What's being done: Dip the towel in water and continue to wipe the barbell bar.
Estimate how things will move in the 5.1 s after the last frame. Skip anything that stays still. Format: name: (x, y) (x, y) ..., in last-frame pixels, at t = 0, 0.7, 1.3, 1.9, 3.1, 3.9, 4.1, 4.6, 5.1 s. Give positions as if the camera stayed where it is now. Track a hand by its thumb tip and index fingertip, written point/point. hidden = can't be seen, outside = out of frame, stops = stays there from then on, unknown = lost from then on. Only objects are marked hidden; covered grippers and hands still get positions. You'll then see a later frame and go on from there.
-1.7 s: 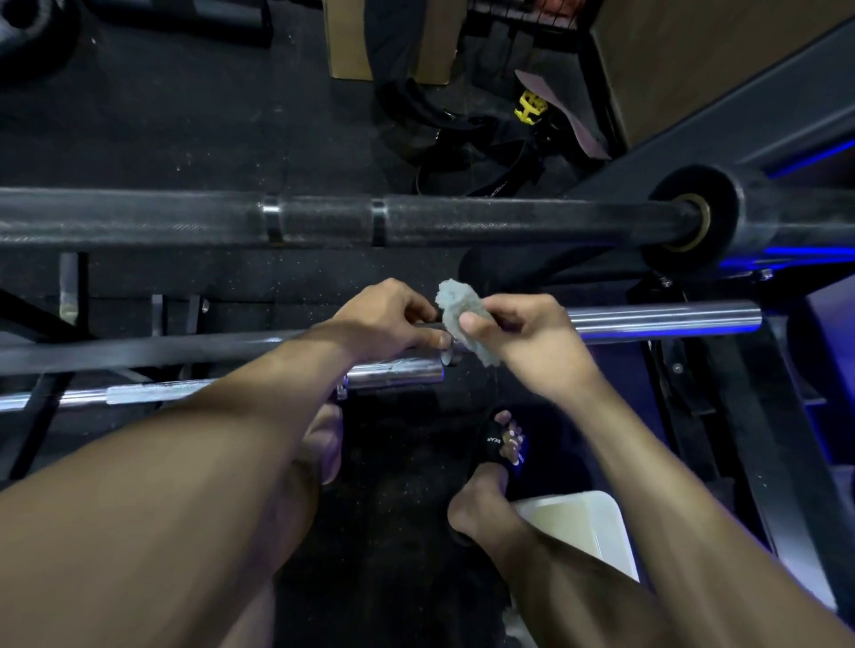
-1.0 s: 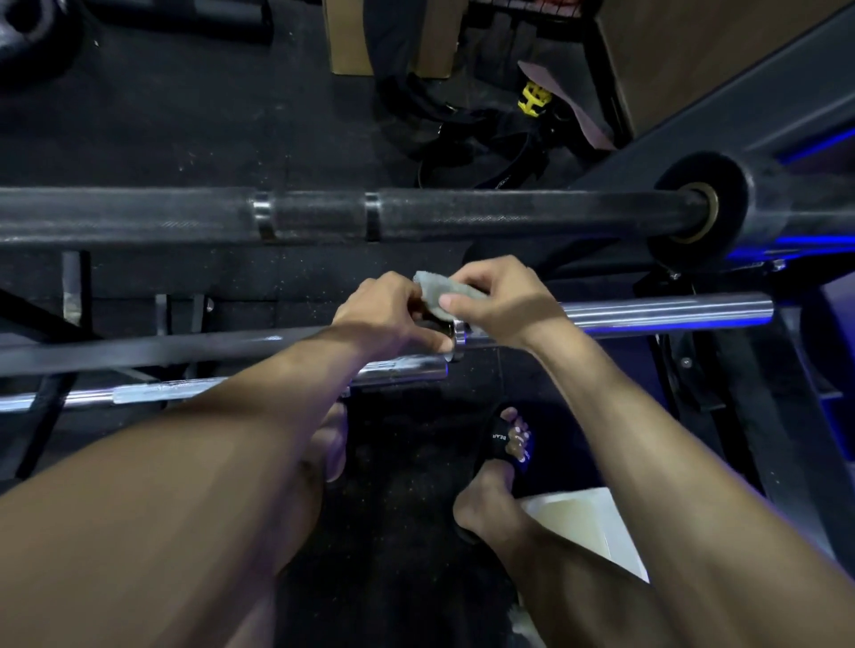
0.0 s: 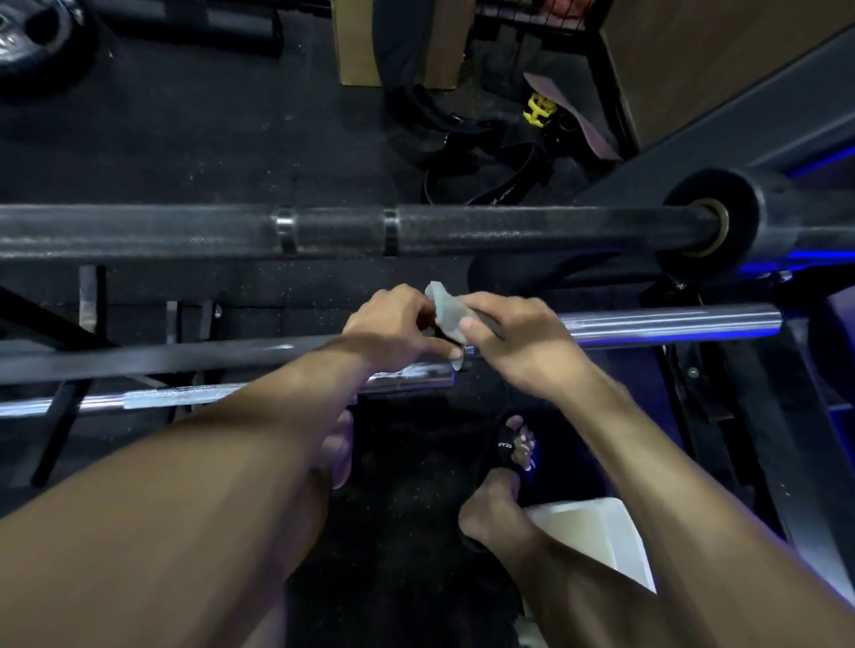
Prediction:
small pale grey towel: (448, 311) (502, 277) (442, 316) (478, 281) (510, 312) (429, 308) (459, 290) (438, 309) (521, 336)
barbell with chrome sleeve: (461, 349) (464, 340) (433, 341) (463, 338) (460, 338) (434, 338) (462, 339) (450, 339) (462, 340)
left hand: (461, 351)/(438, 342) (474, 349)/(459, 336) (460, 352)/(429, 343) (464, 350)/(443, 333) (467, 346)/(445, 339) (453, 344)/(417, 337) (465, 346)/(443, 337) (464, 349)/(428, 343) (468, 344)/(446, 341)
right hand: (466, 319)/(453, 324) (518, 272)/(521, 303) (462, 322)/(458, 319) (495, 271)/(491, 314) (521, 317)/(511, 302) (460, 327)/(443, 310) (485, 285)/(481, 303) (454, 299)/(458, 330) (535, 318)/(517, 324)

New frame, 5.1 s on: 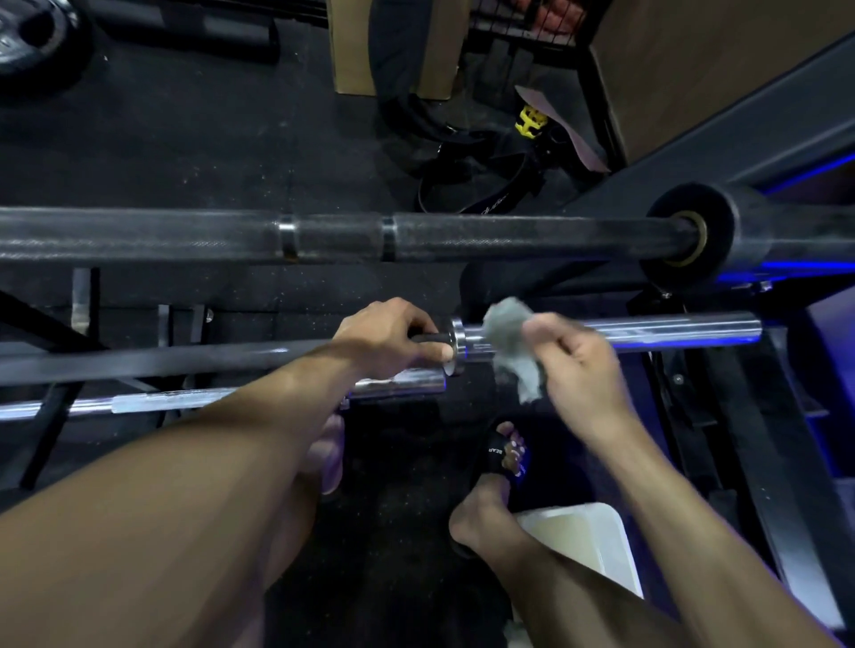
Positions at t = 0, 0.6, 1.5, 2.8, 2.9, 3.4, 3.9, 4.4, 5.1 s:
small pale grey towel: (512, 342) (430, 311) (437, 316) (426, 306) (429, 303) (446, 311) (434, 310) (449, 327) (478, 289)
barbell with chrome sleeve: (454, 346) (453, 347) (449, 348) (449, 347) (453, 348) (452, 348) (454, 349) (434, 348) (455, 346)
right hand: (526, 325)/(508, 330) (446, 298)/(463, 328) (447, 306)/(445, 336) (433, 296)/(436, 324) (437, 295)/(438, 322) (462, 302)/(471, 340) (436, 299)/(451, 333) (458, 329)/(459, 309) (489, 261)/(505, 305)

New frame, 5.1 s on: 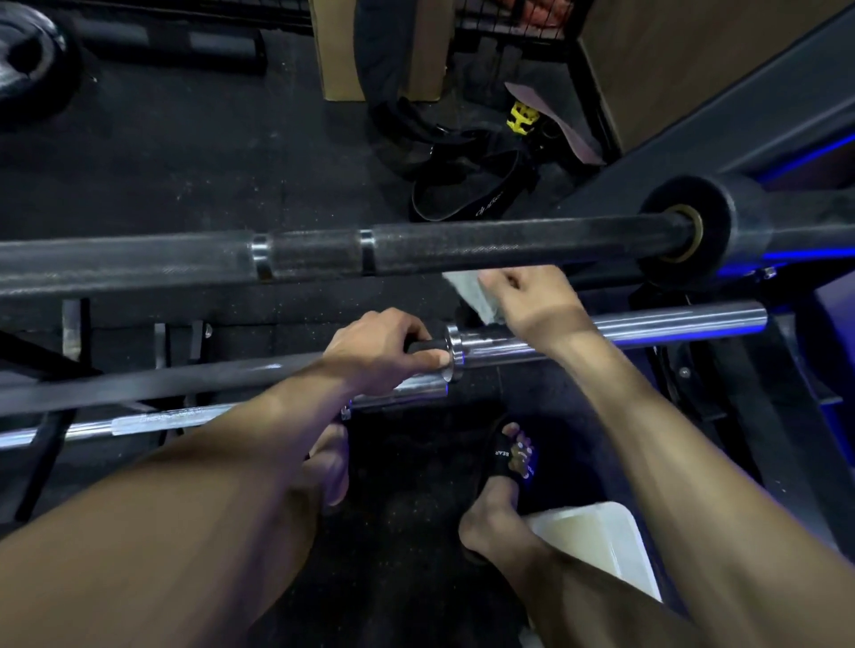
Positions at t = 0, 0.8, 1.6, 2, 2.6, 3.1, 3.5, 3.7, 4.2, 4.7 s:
small pale grey towel: (473, 293) (466, 331) (582, 306) (531, 313) (601, 330) (602, 340) (610, 332) (479, 331) (509, 315) (564, 312)
left hand: (450, 351)/(425, 350) (451, 349)/(434, 347) (464, 338)/(442, 343) (467, 356)/(449, 342) (469, 382)/(450, 320) (471, 385)/(451, 321) (469, 386)/(449, 322) (467, 388)/(450, 317) (470, 388)/(439, 340) (460, 341)/(452, 321)
right hand: (482, 264)/(501, 308) (486, 347)/(481, 309) (591, 298)/(596, 302) (541, 302)/(542, 313) (614, 322)/(621, 326) (613, 332)/(614, 332) (630, 309)/(625, 320) (495, 310)/(483, 321) (529, 306)/(521, 314) (575, 306)/(572, 315)

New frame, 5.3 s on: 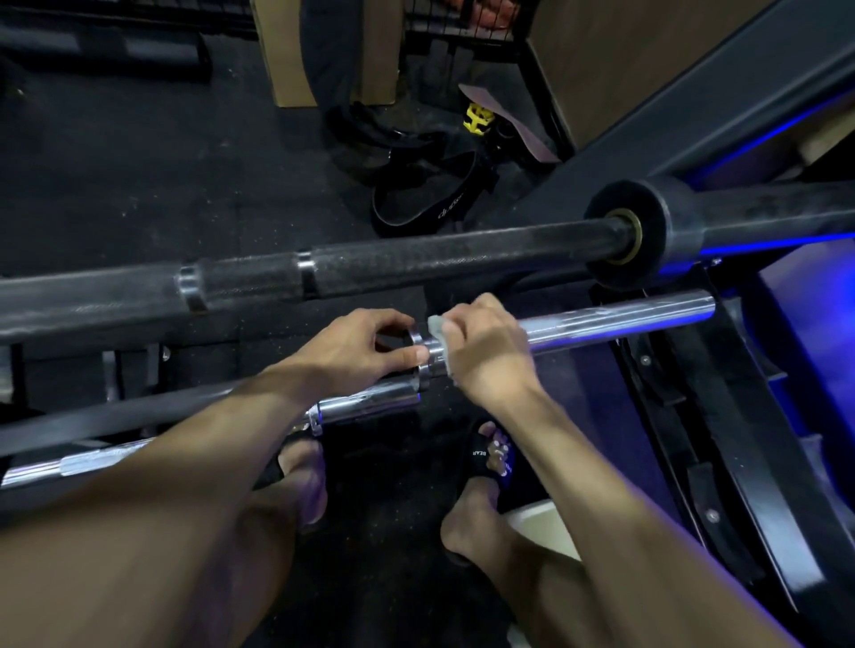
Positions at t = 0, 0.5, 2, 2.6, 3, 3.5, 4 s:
small pale grey towel: (437, 333) (432, 335) (436, 347) (539, 329) (510, 337) (549, 335) (515, 336)
left hand: (429, 353)/(416, 321) (438, 393)/(415, 331) (434, 399)/(421, 330) (433, 391)/(406, 330) (436, 388)/(410, 304) (434, 361)/(411, 336) (436, 349)/(404, 366)
right hand: (455, 315)/(447, 325) (448, 312)/(435, 317) (446, 338)/(440, 320) (555, 321)/(551, 306) (526, 339)/(520, 314) (575, 335)/(569, 309) (527, 334)/(516, 311)

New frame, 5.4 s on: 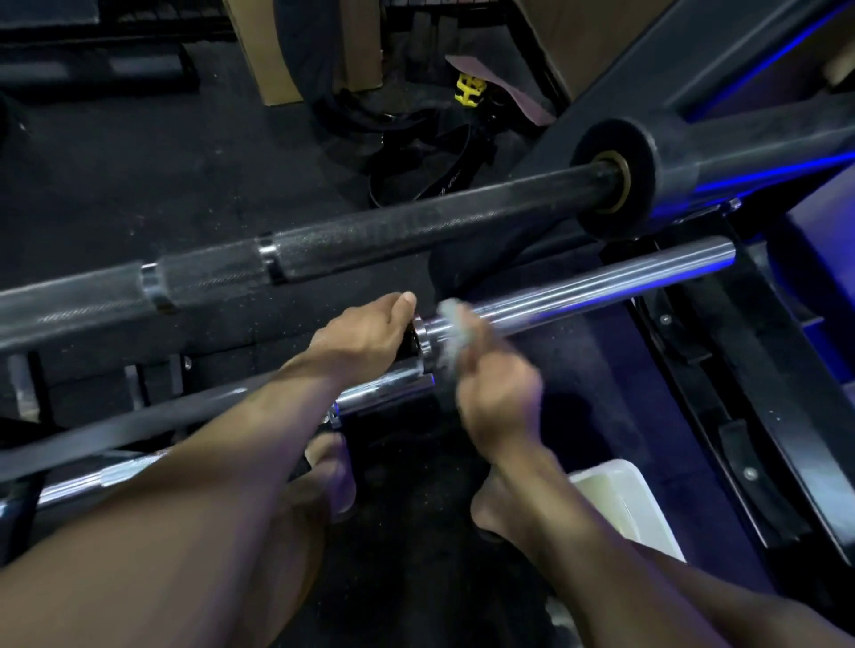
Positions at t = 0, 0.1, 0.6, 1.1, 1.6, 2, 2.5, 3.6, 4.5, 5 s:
small pale grey towel: (452, 331) (436, 337) (434, 339) (469, 331) (525, 313) (600, 276) (626, 277) (589, 314) (638, 271) (683, 268)
barbell with chrome sleeve: (421, 339) (420, 343) (419, 339) (435, 336) (480, 321) (481, 318) (486, 318) (491, 322) (507, 314) (509, 312)
left hand: (415, 293)/(413, 301) (424, 294)/(419, 303) (424, 289)/(418, 320) (436, 308)/(437, 300) (501, 347)/(494, 302) (496, 328)/(490, 298) (498, 320)/(495, 313) (507, 301)/(510, 291) (524, 321)/(513, 293) (527, 316)/(518, 296)
right hand: (469, 346)/(461, 307) (448, 358)/(432, 309) (451, 355)/(428, 306) (483, 335)/(464, 289) (521, 326)/(522, 271) (627, 280)/(624, 262) (649, 276)/(641, 255) (597, 313)/(600, 313) (630, 274)/(621, 282) (695, 259)/(681, 239)

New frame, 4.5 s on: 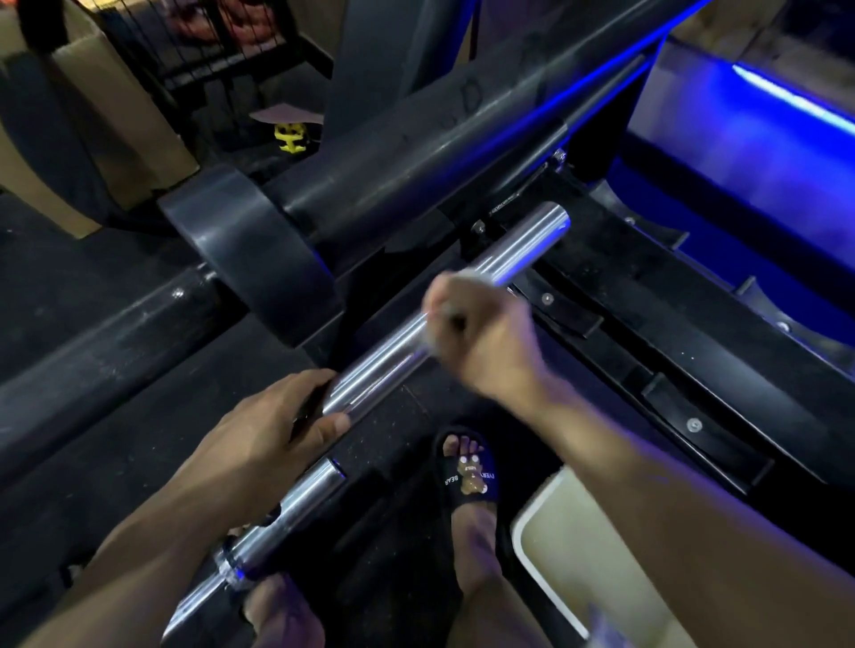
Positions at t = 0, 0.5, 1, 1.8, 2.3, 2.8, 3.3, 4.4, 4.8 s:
small pale grey towel: (461, 287) (505, 264) (456, 325) (485, 266) (499, 250) (487, 257) (483, 267) (465, 284) (478, 279)
barbell with chrome sleeve: (335, 406) (332, 406) (333, 405) (335, 403) (315, 422) (318, 416) (323, 413) (314, 425) (312, 424)
left hand: (348, 412)/(342, 370) (344, 409)/(347, 373) (339, 404)/(337, 363) (334, 397)/(335, 357) (350, 428)/(327, 378) (334, 415)/(332, 391) (337, 416)/(329, 386) (346, 459)/(310, 406) (337, 431)/(327, 419)
right hand: (455, 294)/(450, 307) (512, 250)/(488, 235) (454, 314)/(462, 299) (489, 292)/(481, 255) (508, 278)/(505, 252) (501, 280)/(496, 249) (477, 284)/(472, 254) (468, 322)/(461, 284) (461, 314)/(465, 308)

